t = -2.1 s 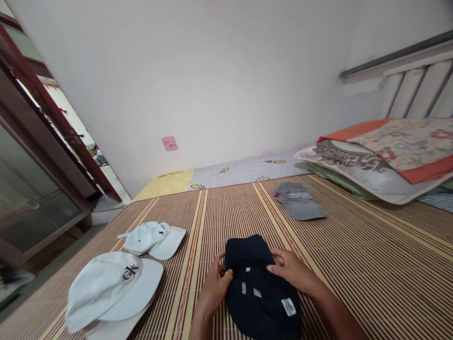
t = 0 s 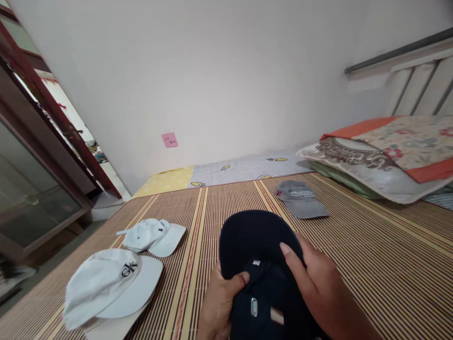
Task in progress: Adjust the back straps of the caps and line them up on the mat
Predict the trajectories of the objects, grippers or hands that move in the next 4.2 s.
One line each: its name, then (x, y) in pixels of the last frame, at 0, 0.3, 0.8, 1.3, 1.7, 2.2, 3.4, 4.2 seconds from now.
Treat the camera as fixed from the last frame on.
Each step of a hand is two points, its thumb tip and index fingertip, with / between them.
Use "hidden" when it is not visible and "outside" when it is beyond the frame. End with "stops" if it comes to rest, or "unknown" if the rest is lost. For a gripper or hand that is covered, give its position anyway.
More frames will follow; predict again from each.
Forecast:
navy blue baseball cap: (264, 279) (264, 280) (263, 280) (251, 283) (257, 290) (239, 231) (243, 268) (242, 275)
left hand: (250, 274)/(239, 250) (249, 275)/(240, 252) (248, 276)/(240, 253) (231, 268)/(227, 261) (222, 258)/(218, 247) (260, 268)/(272, 300) (223, 252)/(225, 245) (226, 253)/(232, 247)
right hand: (283, 244)/(276, 234) (282, 244)/(274, 231) (276, 238)/(266, 233) (267, 244)/(255, 241) (266, 248)/(257, 247) (272, 236)/(266, 225) (265, 252)/(256, 236) (260, 268)/(258, 281)

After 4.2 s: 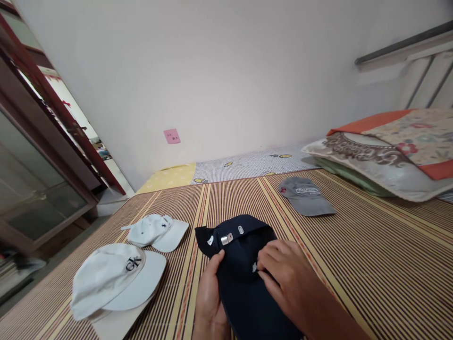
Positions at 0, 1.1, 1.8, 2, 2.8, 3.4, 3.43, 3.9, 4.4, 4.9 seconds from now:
navy blue baseball cap: (246, 272) (258, 276) (258, 273) (252, 267) (265, 278) (265, 273) (265, 273) (262, 276) (263, 286) (270, 305)
left hand: (229, 249)/(235, 244) (243, 262)/(238, 248) (242, 261)/(236, 249) (232, 255)/(223, 239) (221, 241)/(227, 237) (231, 246)/(238, 243) (231, 246)/(238, 242) (244, 250)/(249, 241) (251, 259)/(249, 247) (251, 266)/(255, 264)
right hand: (264, 265)/(262, 278) (277, 249)/(271, 234) (273, 249)/(268, 232) (271, 244)/(270, 224) (285, 243)/(272, 230) (289, 247)/(272, 227) (288, 247)/(272, 228) (269, 255)/(257, 249) (269, 256)/(257, 250) (262, 264)/(256, 262)

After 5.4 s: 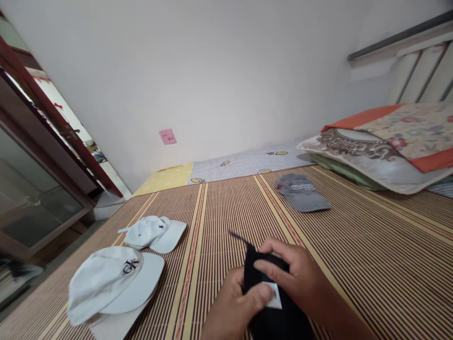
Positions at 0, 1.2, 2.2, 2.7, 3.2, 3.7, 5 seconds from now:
navy blue baseball cap: (275, 307) (257, 295) (259, 293) (261, 290) (263, 291) (260, 289) (266, 288)
left hand: (267, 283)/(271, 280) (257, 275)/(250, 266) (248, 261)/(248, 265) (245, 258)/(247, 257) (256, 264)/(256, 257) (249, 260)/(247, 264) (257, 274)/(259, 271)
right hand: (256, 259)/(262, 268) (255, 270)/(258, 266) (258, 254)/(260, 264) (255, 254)/(256, 263) (255, 252)/(257, 259) (256, 247)/(258, 260) (268, 241)/(266, 247)

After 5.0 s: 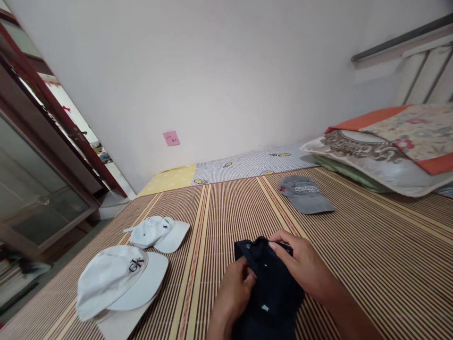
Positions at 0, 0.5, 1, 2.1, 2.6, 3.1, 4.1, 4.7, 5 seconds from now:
navy blue baseball cap: (269, 288) (265, 283) (269, 281) (269, 263) (265, 272) (259, 267) (255, 266) (259, 271) (256, 268)
left hand: (260, 275)/(262, 272) (253, 249)/(244, 238) (284, 291)/(278, 267) (247, 268)/(238, 246) (235, 274)/(245, 271) (226, 279)/(231, 283) (243, 275)/(246, 268) (244, 283)/(245, 274) (236, 270)/(236, 269)
right hand: (271, 242)/(269, 248) (276, 244)/(270, 247) (280, 238)/(270, 242) (289, 228)/(286, 222) (291, 259)/(296, 270) (286, 256)/(280, 256) (263, 263)/(270, 280) (269, 279)/(262, 275) (272, 306)/(267, 291)

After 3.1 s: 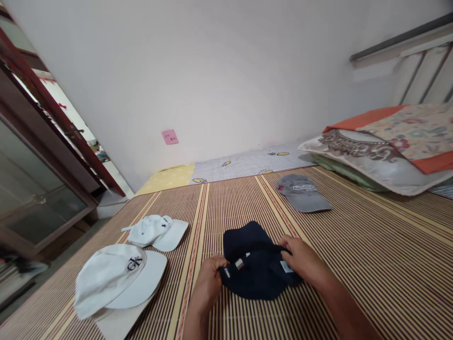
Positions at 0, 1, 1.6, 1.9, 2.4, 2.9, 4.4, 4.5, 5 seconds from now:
left hand: (224, 277)/(229, 281) (241, 273)/(244, 266) (242, 280)/(243, 271) (234, 268)/(234, 267) (238, 247)/(238, 249) (237, 252)/(241, 253) (233, 255)/(234, 259) (233, 255)/(234, 259) (235, 251)/(236, 260)
right hand: (284, 254)/(277, 254) (261, 261)/(267, 278) (266, 277)/(259, 272) (269, 303)/(265, 288) (258, 240)/(254, 235) (250, 241)/(246, 233) (243, 251)/(246, 258) stops

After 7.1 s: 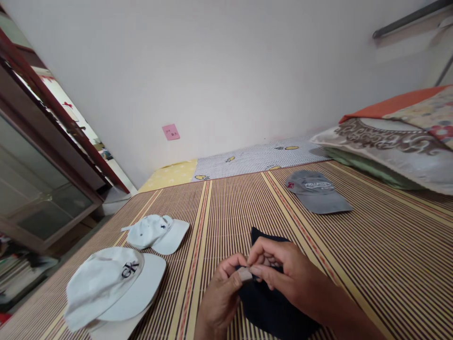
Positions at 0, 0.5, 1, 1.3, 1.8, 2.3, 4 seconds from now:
navy blue baseball cap: (273, 295) (275, 294) (278, 296) (282, 295) (281, 297) (284, 292) (267, 287)
left hand: (248, 272)/(249, 273) (248, 266)/(250, 275) (250, 271)/(252, 280) (251, 271)/(253, 279) (262, 274)/(260, 286) (249, 265)/(257, 288) unknown
right hand: (250, 267)/(253, 275) (262, 271)/(264, 279) (261, 270)/(257, 274) (272, 276)/(274, 284) (264, 273)/(267, 277) (296, 237)/(297, 244) unknown

